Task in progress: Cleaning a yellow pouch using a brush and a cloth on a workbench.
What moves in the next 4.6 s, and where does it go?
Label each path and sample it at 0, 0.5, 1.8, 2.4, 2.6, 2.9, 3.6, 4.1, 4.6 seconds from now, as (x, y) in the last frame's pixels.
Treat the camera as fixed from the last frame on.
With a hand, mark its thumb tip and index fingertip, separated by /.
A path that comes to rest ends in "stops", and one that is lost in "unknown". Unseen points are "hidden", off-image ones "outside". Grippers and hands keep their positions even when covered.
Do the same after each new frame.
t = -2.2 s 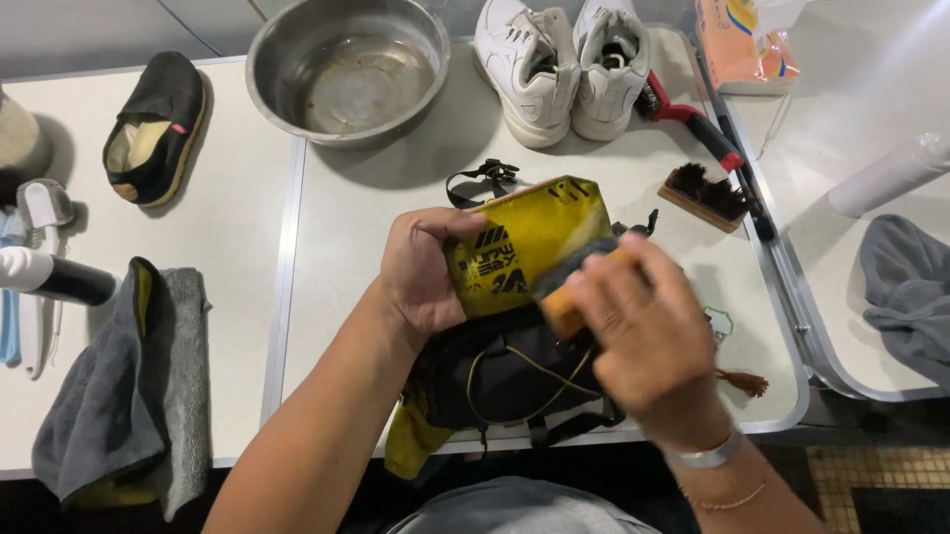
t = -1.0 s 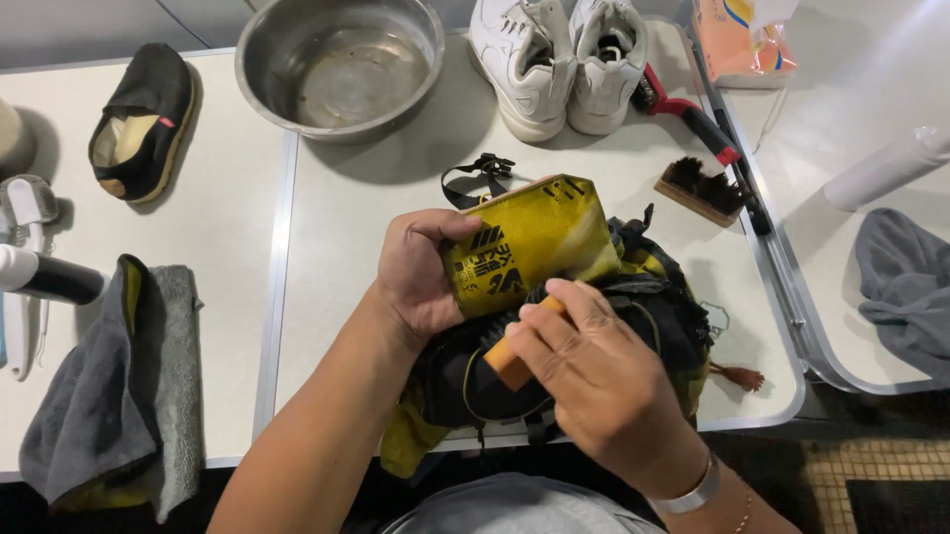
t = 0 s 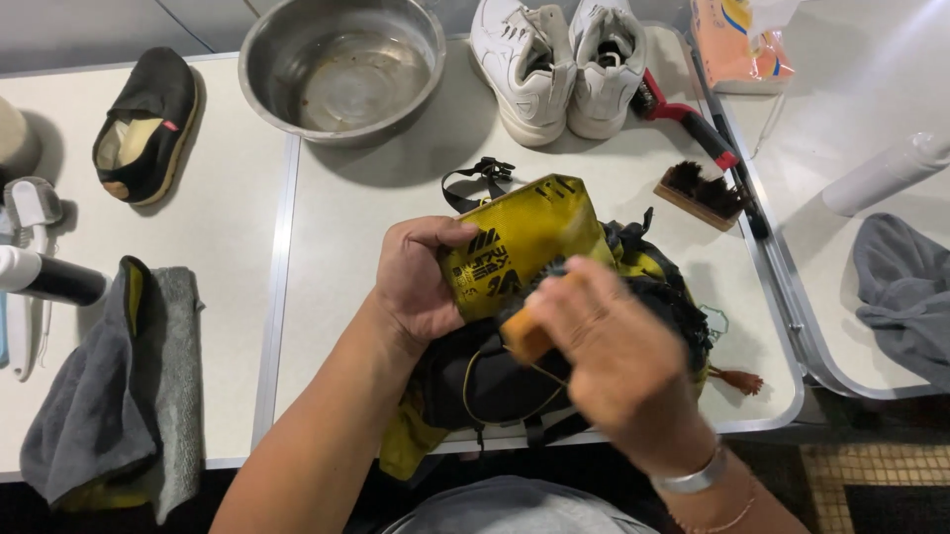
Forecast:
yellow and black pouch: (522, 309) (527, 322) (526, 281) (513, 327) (525, 320) (519, 277) (516, 322) (532, 269) (515, 327)
orange wooden brush with black bristles: (537, 320) (583, 294) (502, 321) (534, 287) (572, 258) (513, 307) (563, 266) (485, 323) (543, 275)
left hand: (474, 232)/(532, 221) (473, 233)/(536, 207) (474, 235)/(531, 231) (474, 235)/(529, 232) (469, 235)/(534, 228) (472, 236)/(529, 234) (472, 236)/(529, 232) (472, 235)/(517, 238) (471, 237)/(524, 238)
right hand: (611, 307)/(544, 300) (632, 292)/(592, 267) (557, 317)/(503, 294) (579, 273)/(531, 257) (624, 262)/(569, 232) (584, 310)/(525, 271) (504, 290)/(538, 250) (449, 352)/(475, 302) (486, 309)/(517, 273)

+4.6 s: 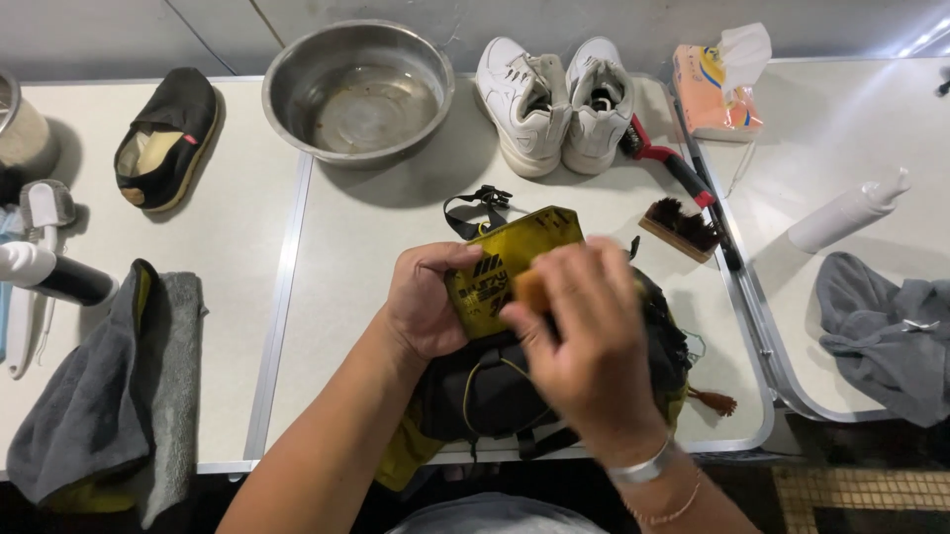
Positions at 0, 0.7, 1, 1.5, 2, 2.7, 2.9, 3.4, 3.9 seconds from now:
yellow and black pouch: (512, 338) (489, 326) (512, 332) (499, 338) (498, 342) (526, 334) (495, 348) (508, 341) (530, 339)
orange wooden brush with black bristles: (542, 288) (513, 299) (560, 282) (530, 293) (518, 274) (581, 214) (509, 272) (525, 260) (584, 216)
left hand: (475, 253)/(523, 257) (478, 254)/(517, 260) (479, 255)/(527, 260) (477, 259)/(524, 264) (472, 272)/(515, 265) (470, 286)/(527, 262) (464, 284)/(511, 269) (466, 294)/(505, 275) (463, 294)/(526, 260)
right hand: (489, 317)/(518, 285) (473, 339)/(503, 288) (513, 310)/(547, 269) (502, 310)/(534, 270) (487, 288)/(518, 242) (526, 240)/(556, 210) (485, 280)/(511, 249) (495, 277)/(523, 234) (527, 237)/(551, 210)

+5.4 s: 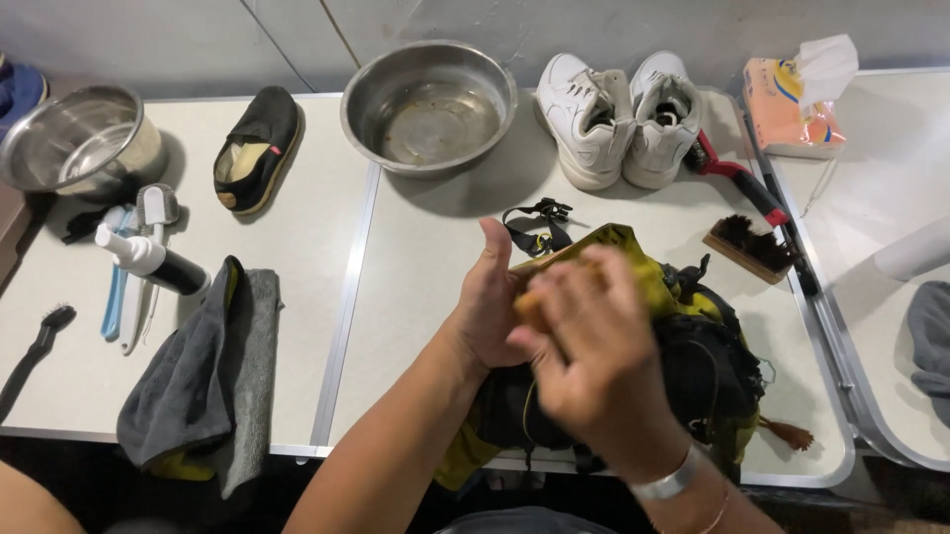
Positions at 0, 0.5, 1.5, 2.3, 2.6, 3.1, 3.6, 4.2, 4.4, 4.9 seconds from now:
yellow and black pouch: (638, 304) (573, 354) (612, 305) (590, 337) (589, 337) (592, 342) (610, 318) (627, 320) (650, 319) (583, 346)
orange wooden brush with black bristles: (546, 300) (615, 291) (560, 352) (645, 310) (654, 314) (641, 332) (543, 365) (526, 331) (539, 309) (627, 249)
left hand: (487, 218)/(588, 265) (539, 272)/(598, 263) (532, 259)/(589, 256) (532, 259)/(590, 253) (532, 259)/(591, 253) (533, 260)/(593, 254) (528, 259)/(587, 256) (531, 255)/(600, 228) (536, 253)/(588, 248) (536, 258)/(591, 262)
right hand: (512, 327)/(541, 285) (550, 321)/(578, 290) (541, 363)/(560, 332) (591, 333)/(619, 311) (600, 339)/(626, 318) (608, 342)/(640, 309) (530, 379)/(545, 344) (507, 341)/(522, 315) (506, 333)/(535, 294) (580, 263)/(608, 242)

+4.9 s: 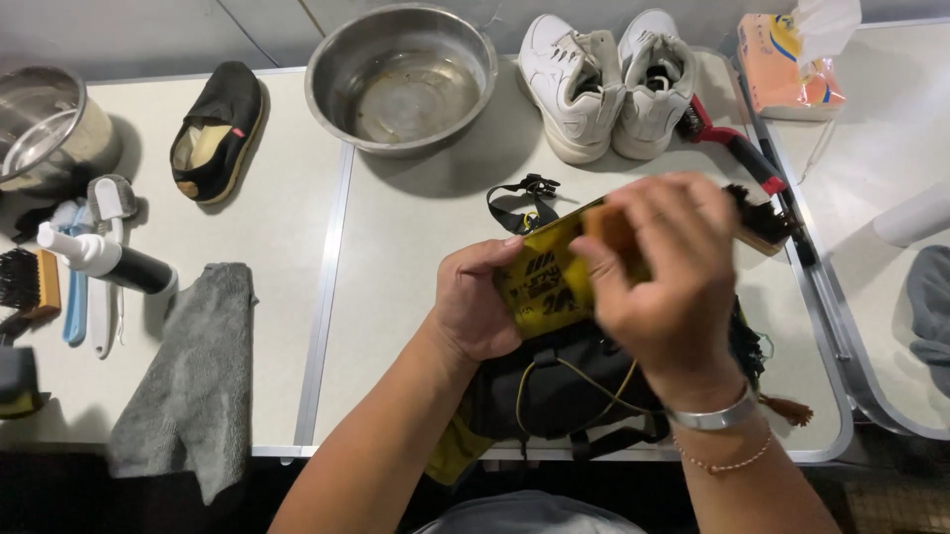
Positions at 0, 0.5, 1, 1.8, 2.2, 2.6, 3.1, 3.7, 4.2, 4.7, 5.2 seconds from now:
yellow and black pouch: (572, 334) (629, 295) (564, 331) (614, 303) (546, 341) (606, 291) (625, 278) (615, 284) (540, 348) (606, 294) (616, 322)
orange wooden brush with black bristles: (615, 230) (520, 295) (603, 209) (494, 302) (550, 242) (492, 300) (488, 299) (473, 319) (507, 256) (501, 357) (835, 303)
left hand: (518, 242)/(577, 243) (517, 240)/(556, 254) (473, 207)/(581, 234) (451, 205)/(543, 251) (458, 209)/(578, 242) (459, 199)/(538, 273) (469, 200)/(556, 271) (470, 200)/(559, 277) (463, 205)/(553, 257) (497, 234)/(573, 261) (570, 282)/(584, 231)
right hand: (564, 247)/(594, 222) (502, 313)/(521, 281) (534, 246)/(568, 225) (473, 327)/(488, 284) (498, 300)/(519, 258) (487, 351)/(481, 336) (490, 347)/(486, 317) (489, 347)/(477, 321) (494, 303)/(498, 271) (488, 402)/(483, 360) (850, 315)/(835, 278)

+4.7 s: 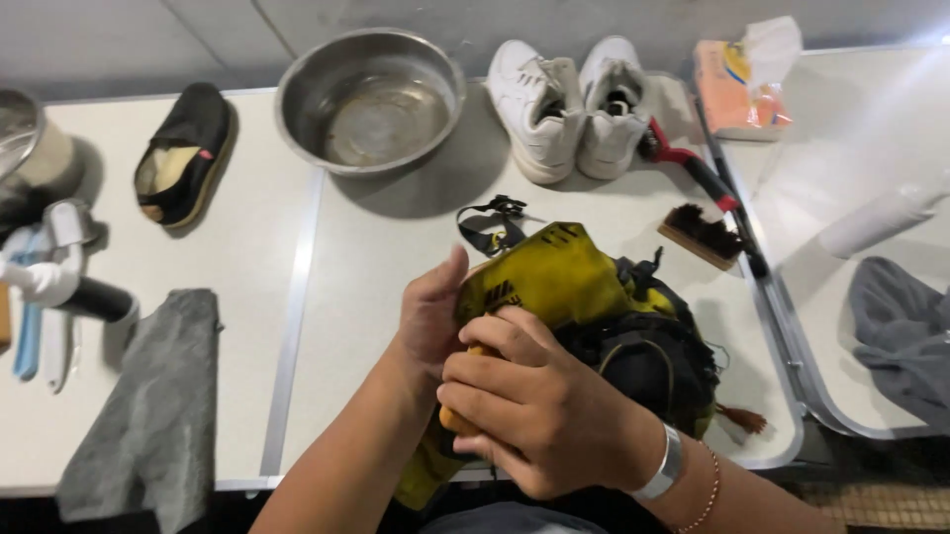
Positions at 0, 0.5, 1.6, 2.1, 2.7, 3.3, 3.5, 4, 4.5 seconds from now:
yellow and black pouch: (572, 319) (583, 345) (552, 356) (563, 354) (542, 353) (550, 381) (550, 379) (559, 364) (535, 395)
orange wooden brush with black bristles: (463, 393) (785, 325) (708, 285) (699, 282) stops
plain blue-grey cloth: (902, 338) (902, 338) (902, 338) outside (799, 310) (496, 281) (496, 280) (659, 264) (563, 298)
left hand: (466, 263)/(540, 287) (537, 309)/(551, 257) (504, 347)/(517, 282) (473, 303)/(506, 267) (455, 292)/(510, 268) (457, 283)/(478, 312) (477, 296)/(484, 309) (514, 303)/(532, 292) (515, 315)/(530, 312)
right hand: (458, 432)/(452, 390) (801, 331)/(787, 296) (692, 302)/(738, 266) (912, 353)/outside unknown

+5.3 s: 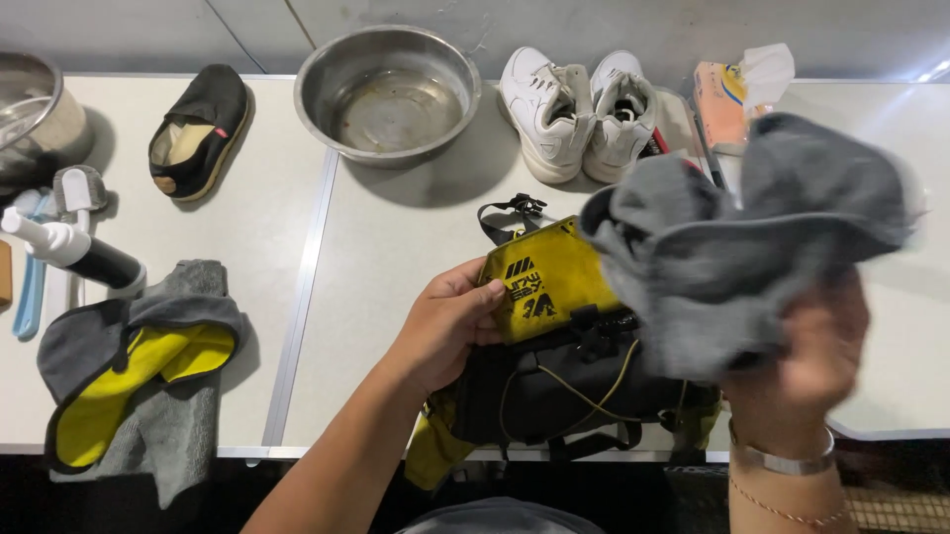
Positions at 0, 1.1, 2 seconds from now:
yellow and black pouch: (567, 344) (526, 320) (568, 325)
plain blue-grey cloth: (735, 245) (571, 378) (590, 386)
left hand: (504, 284)/(526, 268) (499, 284)/(526, 271) (557, 436)/(547, 445)
right hand: (768, 317)/(786, 229) (585, 403)/(662, 313) (614, 441)/(604, 367)

